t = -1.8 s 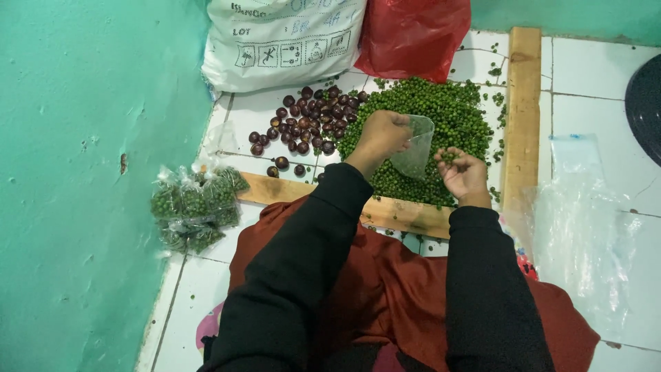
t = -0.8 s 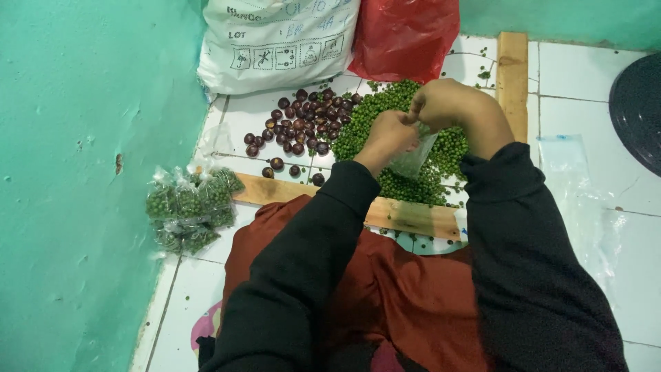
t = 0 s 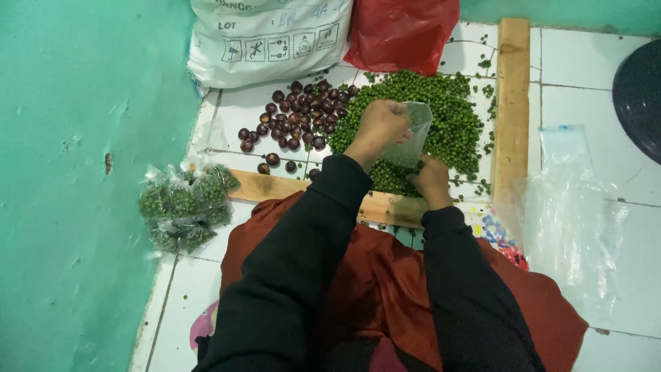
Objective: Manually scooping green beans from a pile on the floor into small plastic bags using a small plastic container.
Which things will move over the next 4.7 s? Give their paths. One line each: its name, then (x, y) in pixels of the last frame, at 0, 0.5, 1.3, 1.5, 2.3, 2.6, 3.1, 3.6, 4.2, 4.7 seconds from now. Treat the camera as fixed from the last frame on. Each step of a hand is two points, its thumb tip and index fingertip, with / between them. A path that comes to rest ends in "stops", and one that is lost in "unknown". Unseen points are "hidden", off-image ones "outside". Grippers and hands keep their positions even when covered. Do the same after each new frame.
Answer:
left hand: (405, 119)/(403, 108) (399, 121)/(397, 110) (403, 120)/(401, 110) (402, 121)/(401, 112) (414, 124)/(411, 110) (416, 121)/(405, 108) (424, 117)/(411, 106) (417, 118)/(409, 106) (413, 123)/(408, 110) (424, 128)/(418, 111)
right hand: (408, 174)/(415, 161) (434, 151)/(437, 148) (415, 168)/(419, 175) (424, 158)/(423, 167) (414, 109)/(426, 113) (429, 116)/(410, 112) (413, 111)/(415, 94) (439, 136)/(439, 129) (474, 131)/(464, 126) (472, 49)/(463, 62)

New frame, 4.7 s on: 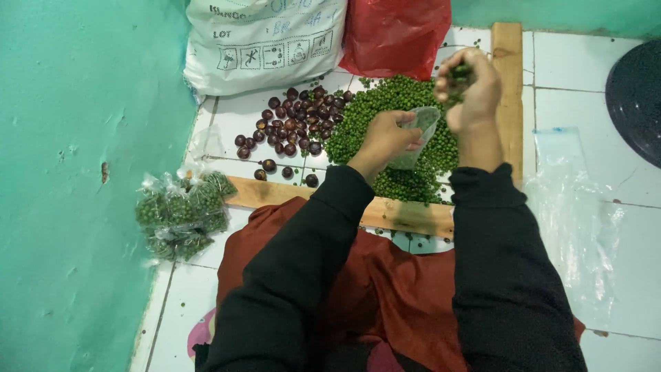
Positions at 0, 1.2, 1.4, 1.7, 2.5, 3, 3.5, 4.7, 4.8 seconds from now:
small clear plastic bag of green beans: (417, 138) (402, 130) (402, 130) (402, 130) (406, 140) (407, 141) (406, 142) (394, 124) (388, 121)
left hand: (419, 131)/(413, 114) (397, 120)/(394, 107) (398, 119)/(394, 107) (397, 121)/(394, 108) (402, 130)/(400, 116) (403, 131)/(399, 118) (402, 135)/(398, 120) (392, 95)/(387, 93) (381, 90)/(375, 90)
right hand: (464, 53)/(455, 66) (430, 147)/(428, 145) (433, 134)/(443, 127) (434, 136)/(434, 134) (435, 148)/(433, 145) (435, 151)/(436, 146) (458, 135)/(447, 121) (449, 109)/(440, 105) (443, 129)/(435, 126)

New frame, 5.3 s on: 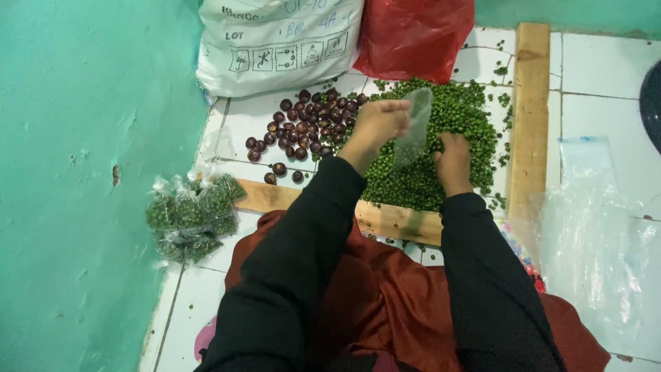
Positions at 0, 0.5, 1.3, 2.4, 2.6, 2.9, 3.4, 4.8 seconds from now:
small clear plastic bag of green beans: (413, 128) (422, 142) (415, 150) (418, 151) (420, 152) (415, 151) (412, 145) (430, 154)
left hand: (407, 116)/(409, 105) (420, 134)/(422, 119) (417, 134)/(416, 121) (415, 140)/(417, 124) (420, 139)/(420, 123) (413, 133)/(418, 119) (414, 130)/(420, 130) (423, 146)/(419, 154)
right hand: (440, 149)/(442, 138) (458, 147)/(465, 144) (457, 121)/(433, 119) (482, 121)/(479, 113) (447, 120)/(436, 112) (449, 154)/(430, 136) (417, 122)/(423, 115) (442, 153)/(440, 160)

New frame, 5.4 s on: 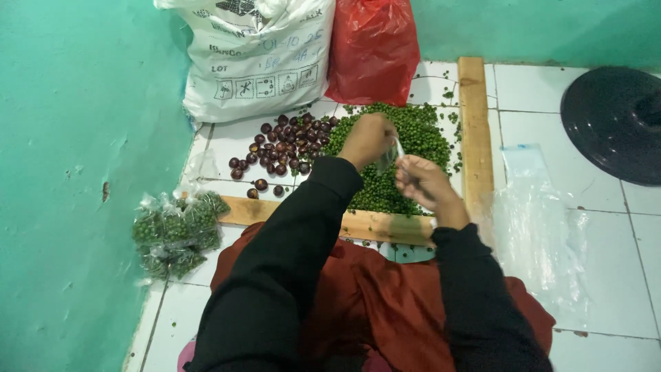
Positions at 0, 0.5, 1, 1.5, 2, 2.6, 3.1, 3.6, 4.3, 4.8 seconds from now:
small clear plastic bag of green beans: (390, 154) (462, 151) (398, 175) (393, 159) (397, 164) (384, 169) (380, 175) (396, 186) (391, 175) (402, 160)
left hand: (394, 134)/(395, 135) (432, 131)/(434, 123) (411, 156)/(409, 152) (386, 149)/(390, 147) (396, 155)/(399, 152) (386, 159)/(386, 136) (386, 154)/(393, 155) (402, 150)/(413, 152) (393, 152)/(398, 151) (403, 159)/(389, 158)
right hand: (403, 161)/(398, 165) (427, 140)/(435, 138) (417, 148)/(409, 154) (391, 156)/(395, 154) (404, 159)/(402, 158) (394, 162)/(393, 161) (391, 159)/(390, 159) (410, 148)/(407, 152) (388, 169)/(395, 156) (415, 145)/(412, 147)

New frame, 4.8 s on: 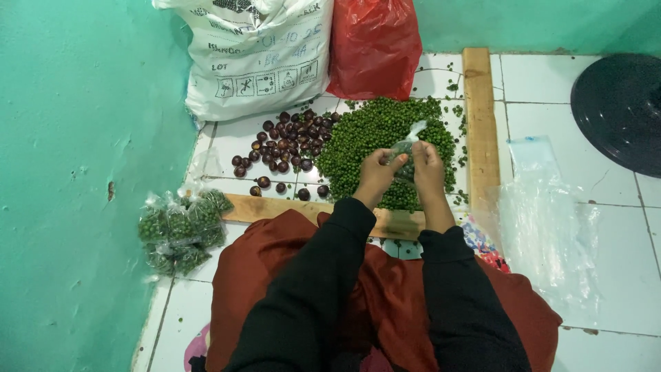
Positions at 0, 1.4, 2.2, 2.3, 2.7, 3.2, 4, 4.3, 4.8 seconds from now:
small clear plastic bag of green beans: (404, 155) (226, 152) (165, 244) (168, 248) (164, 248) (168, 269) (174, 305) stops
left hand: (405, 154)/(391, 153) (223, 147)/(229, 148) (156, 248)/(152, 259) (161, 253)/(157, 266) (156, 251)/(158, 253) (138, 214)/(141, 213) (334, 129)/(339, 127) (455, 138)/(458, 136) (550, 219)/(551, 222)
right hand: (417, 140)/(414, 142) (235, 132)/(239, 137) (153, 235)/(155, 230) (160, 239)/(158, 233) (158, 241)/(154, 240) (155, 207)/(156, 203) (367, 130)/(365, 131) (492, 143)/(490, 142) (575, 233)/(573, 233)

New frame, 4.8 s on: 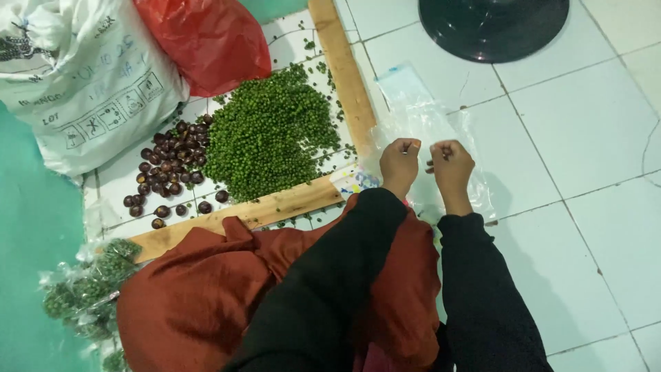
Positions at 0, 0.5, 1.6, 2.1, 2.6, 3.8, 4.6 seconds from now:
small clear plastic bag: hidden (424, 152) (388, 80) (245, 117) (212, 147) (195, 141) (205, 139)
left hand: (414, 144)/(418, 145) (422, 156)/(417, 158) (374, 129)/(376, 131) (240, 155)/(242, 151) (224, 155)/(213, 150) (204, 156)/(200, 143) (218, 155)/(213, 143)
right hand: (434, 149)/(434, 149) (437, 168)/(435, 164) (402, 85)/(401, 84) (245, 109)/(248, 105) (244, 151)/(245, 147) (270, 140)/(272, 134) (277, 123)/(270, 126)

